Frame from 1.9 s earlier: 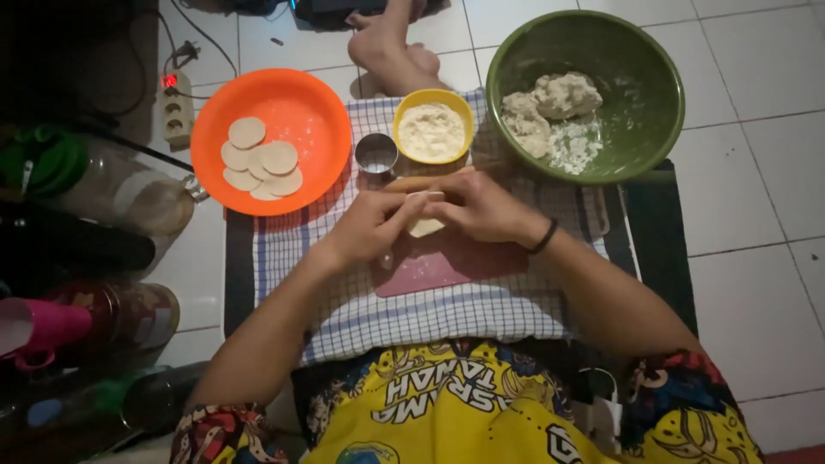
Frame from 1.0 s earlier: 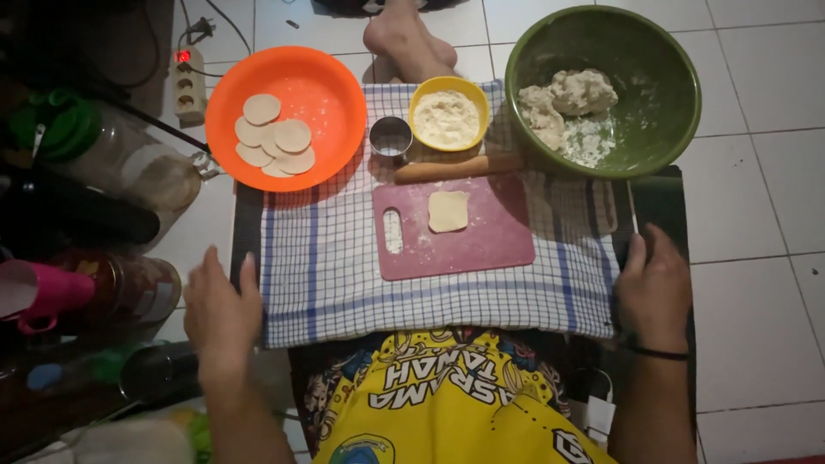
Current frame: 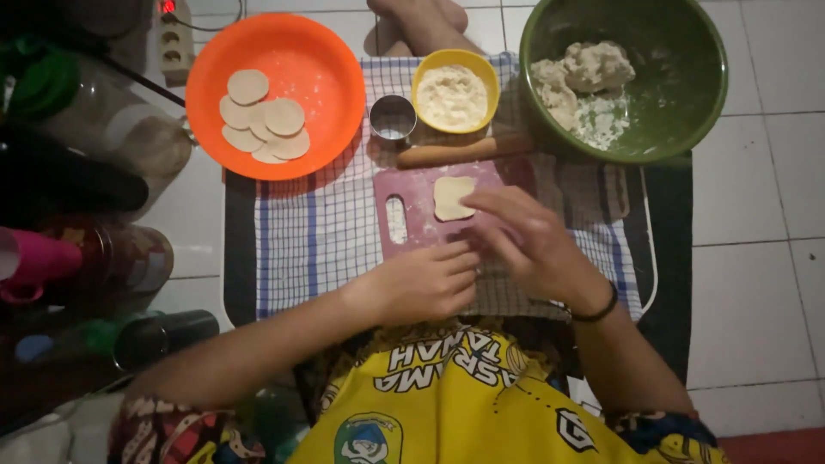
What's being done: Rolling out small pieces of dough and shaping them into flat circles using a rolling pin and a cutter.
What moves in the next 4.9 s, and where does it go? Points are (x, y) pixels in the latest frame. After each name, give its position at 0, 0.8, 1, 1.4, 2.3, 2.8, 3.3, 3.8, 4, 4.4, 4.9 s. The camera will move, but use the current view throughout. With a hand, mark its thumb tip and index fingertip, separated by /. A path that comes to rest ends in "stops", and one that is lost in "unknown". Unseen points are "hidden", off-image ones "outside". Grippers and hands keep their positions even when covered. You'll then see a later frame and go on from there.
wooden rolling pin: (464, 152) (464, 152) (464, 152) (464, 152) (464, 152) (462, 160) (462, 163) (464, 164) (468, 169) (486, 176) (490, 186)
large green mixing bowl: (624, 73) (624, 73) (624, 73) (615, 63) (630, 56) stops
left hand: (473, 280)/(473, 277) (464, 227)/(462, 195) (466, 242)/(467, 194) (455, 252)/(460, 203) (452, 236)/(458, 203) (455, 237)/(458, 203) (456, 237)/(457, 218) (464, 242)/(466, 229) (463, 241)/(462, 228) (456, 237)/(442, 226) (403, 157)/(395, 145)
right hand: (481, 224)/(463, 204) (496, 196)/(491, 177) (543, 163)/(548, 149) (574, 142)/(586, 140) (544, 134)/(546, 122) (476, 181)/(471, 163) (486, 178)/(475, 154) (486, 185)/(472, 151) (501, 189)/(478, 156) (510, 200)/(503, 176) (508, 208)/(500, 181)

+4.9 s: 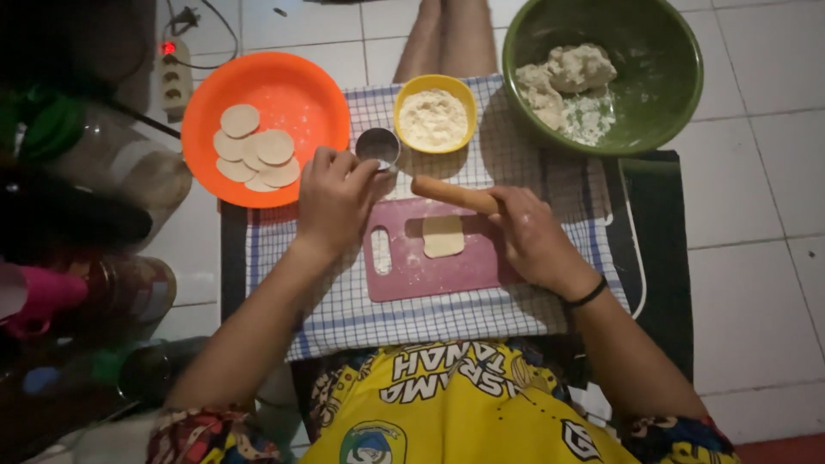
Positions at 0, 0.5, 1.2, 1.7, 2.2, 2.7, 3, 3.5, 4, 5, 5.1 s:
wooden rolling pin: (473, 200) (469, 204) (465, 197) (467, 196) (464, 198) (441, 231) (444, 229) (442, 235) (443, 235) (441, 219) (442, 218)
round metal cutter: (378, 150) (371, 123) stops
left hand: (388, 175)/(380, 164) (373, 156)/(369, 138) (425, 268)/(418, 220) (399, 247)/(408, 210) (377, 228)/(366, 190) (440, 255)/(426, 203) (447, 247)/(444, 196) (446, 252)/(441, 209) (441, 250)/(441, 216) (443, 229)/(420, 180) (447, 229)/(419, 177)
right hand: (495, 219)/(486, 194) (491, 221)/(482, 197) (487, 214)/(480, 189) (491, 214)/(480, 188) (489, 214)/(479, 189) (463, 246)/(443, 221) (463, 246)/(449, 217) (468, 247)/(447, 221) (466, 245)/(449, 221) (443, 230)/(455, 182) (442, 232)/(455, 178)

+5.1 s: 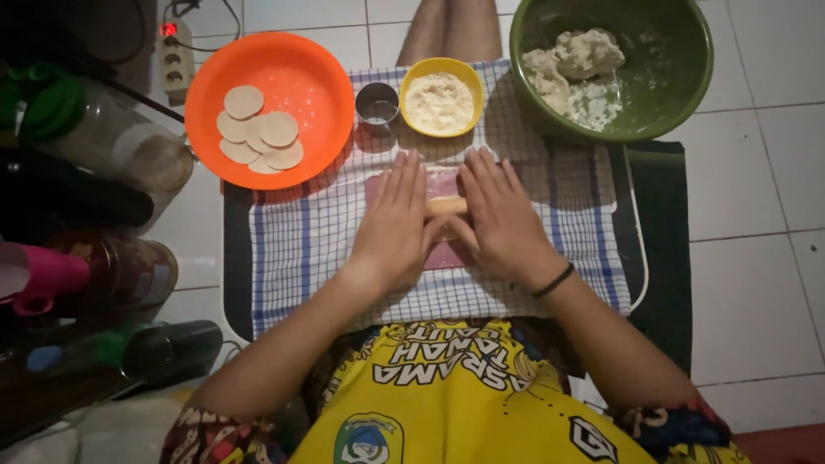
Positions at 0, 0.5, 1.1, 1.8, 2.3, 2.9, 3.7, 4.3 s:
wooden rolling pin: (446, 206) (447, 203) (448, 221) (447, 217) (452, 237) (453, 236) (452, 237) (450, 229)
left hand: (451, 218)/(423, 165) (457, 216)/(426, 161) (460, 248)/(432, 191) (449, 229)/(424, 183) (455, 274)/(429, 220) (454, 265)/(425, 210) (451, 269)/(424, 215) (452, 243)/(423, 196)
right hand: (445, 220)/(460, 166) (451, 210)/(461, 157) (449, 241)/(467, 182) (448, 226)/(467, 173) (457, 267)/(475, 214) (455, 258)/(476, 204) (460, 264)/(479, 210) (454, 239)/(479, 183)

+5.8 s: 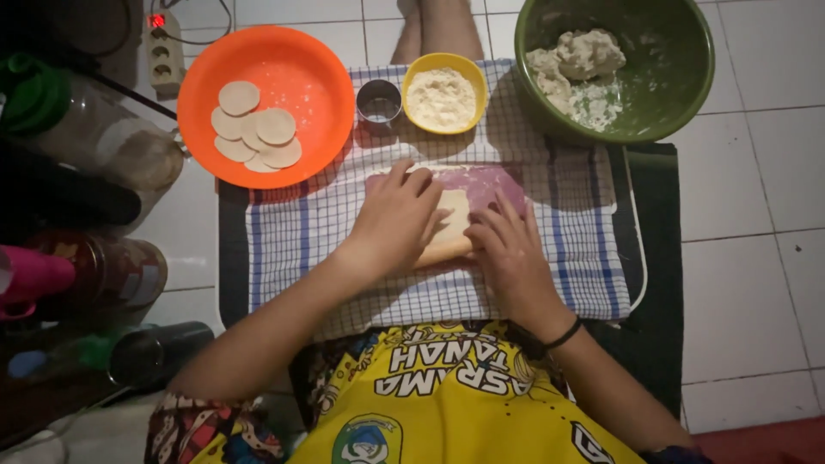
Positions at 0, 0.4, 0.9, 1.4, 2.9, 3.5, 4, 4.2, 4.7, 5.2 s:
wooden rolling pin: (454, 249) (440, 270) (439, 270) (441, 266) (439, 266) (439, 266) (438, 267) (440, 262) (450, 237) (447, 234)
flat squarish piece of dough: (452, 215) (457, 215) (455, 230) (448, 195) (452, 202) (459, 210) (462, 216) (457, 217) stops
left hand: (447, 217)/(437, 192) (454, 233)/(445, 191) (458, 214)/(448, 205) (432, 197)/(419, 198) (434, 195)/(423, 191) (448, 201)/(446, 192) (452, 201)/(443, 198) (444, 200)/(439, 192) (431, 251)/(435, 227) (427, 246)/(427, 230)
right hand: (466, 255)/(464, 233) (457, 268)/(451, 247) (458, 268)/(453, 246) (462, 265)/(457, 246) (461, 264)/(457, 245) (461, 265)/(456, 245) (460, 264)/(456, 244) (459, 262)/(457, 242) (463, 248)/(468, 223) (463, 244)/(465, 221)

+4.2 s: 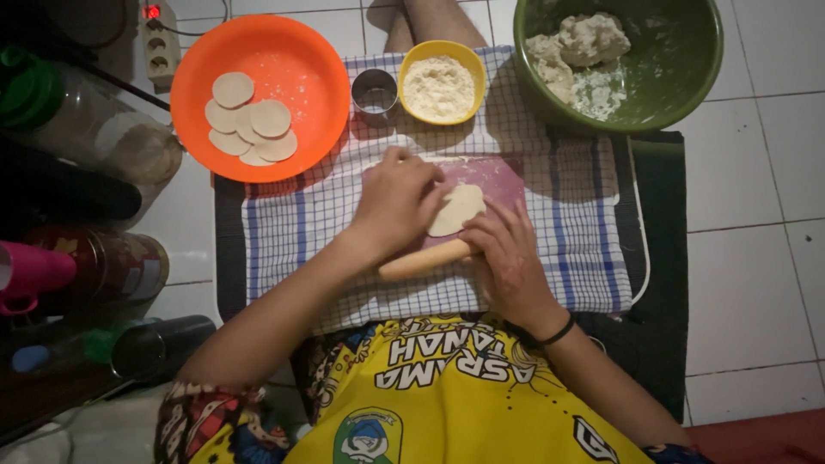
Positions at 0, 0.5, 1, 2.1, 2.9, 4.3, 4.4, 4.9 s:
wooden rolling pin: (441, 255) (450, 230) (448, 227) (453, 220) (455, 218) (461, 229) (460, 216) (459, 230)
left hand: (445, 193)/(439, 185) (431, 245)/(435, 221) (428, 239)/(427, 223) (446, 232)/(440, 200) (454, 246)/(432, 186) (453, 258)/(439, 208) (454, 230)/(438, 182) (455, 256)/(432, 206)
right hand: (461, 255)/(458, 235) (464, 241)/(469, 216) (464, 237)/(466, 214) (464, 232)/(468, 208) (456, 241)/(481, 180) (457, 253)/(490, 201) (455, 224)/(489, 173) (459, 256)/(489, 200)

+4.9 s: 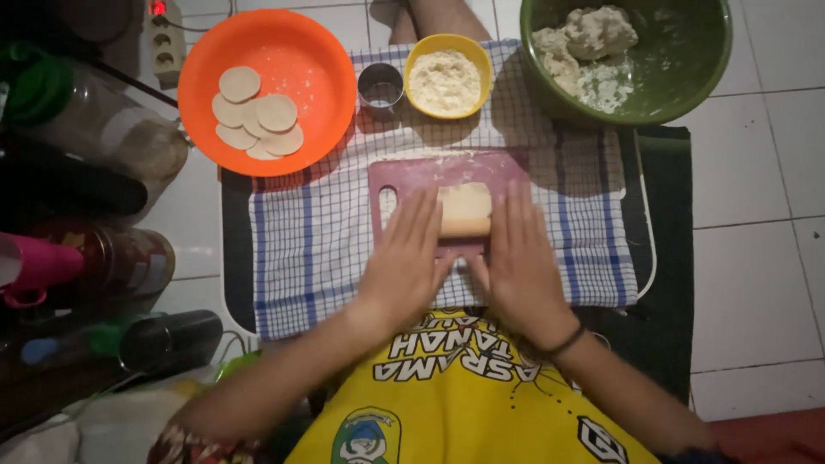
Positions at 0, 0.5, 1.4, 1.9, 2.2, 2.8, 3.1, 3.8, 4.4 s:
wooden rolling pin: (464, 227) (462, 195) (461, 220) (459, 202) (464, 225) (462, 234) (453, 197) (454, 190) (461, 221)
left hand: (460, 253)/(437, 202) (460, 181)/(432, 134) (457, 231)/(428, 183) (447, 193)/(423, 141) (465, 245)/(433, 192) (460, 263)/(434, 211) (450, 178)/(420, 142) (450, 164)/(417, 135) (457, 231)/(435, 178)
right hand: (464, 253)/(495, 196) (465, 180)/(498, 131) (465, 231)/(495, 176) (468, 189)/(493, 136) (465, 244)/(495, 185) (463, 258)/(492, 202) (457, 174)/(485, 129) (462, 167)/(489, 120) (460, 233)/(492, 177)

